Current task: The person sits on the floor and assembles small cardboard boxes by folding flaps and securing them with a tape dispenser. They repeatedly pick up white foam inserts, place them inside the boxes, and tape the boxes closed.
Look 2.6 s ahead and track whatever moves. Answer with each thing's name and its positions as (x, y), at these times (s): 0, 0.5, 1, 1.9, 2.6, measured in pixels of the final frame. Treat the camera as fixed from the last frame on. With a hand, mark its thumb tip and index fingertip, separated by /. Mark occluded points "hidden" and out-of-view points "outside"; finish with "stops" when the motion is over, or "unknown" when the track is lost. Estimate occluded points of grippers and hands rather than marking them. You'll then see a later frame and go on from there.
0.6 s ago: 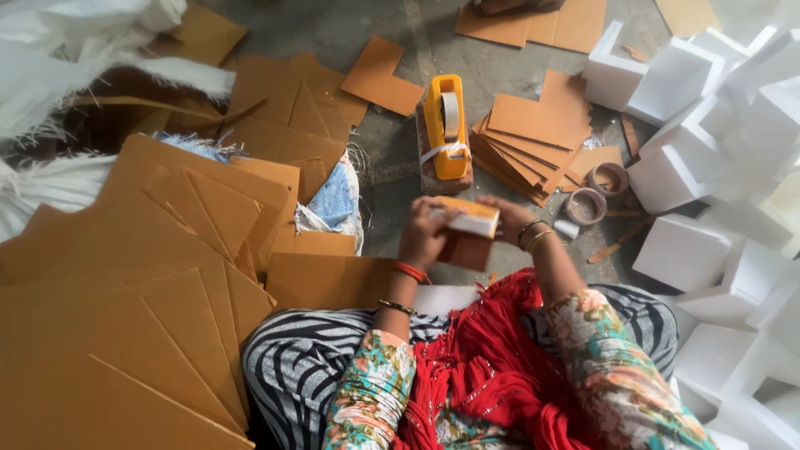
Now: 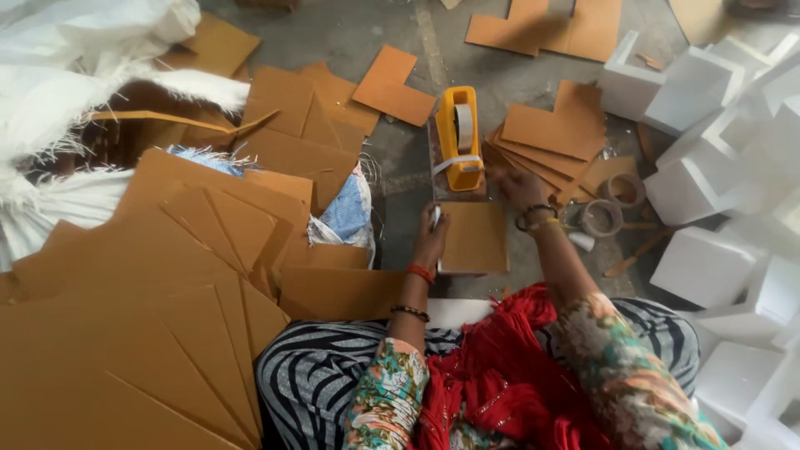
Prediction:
small brown cardboard box with white foam insert: (471, 238) (477, 241) (489, 241) (515, 256) hidden
left hand: (448, 214)/(442, 205) (460, 213)/(458, 208) (474, 225)/(459, 205) (520, 285)/(526, 234) (401, 300)/(399, 290)
right hand: (497, 174)/(495, 174) (479, 200)/(483, 202) (474, 201)/(489, 195) (525, 199)/(514, 194) (649, 37)/(626, 36)

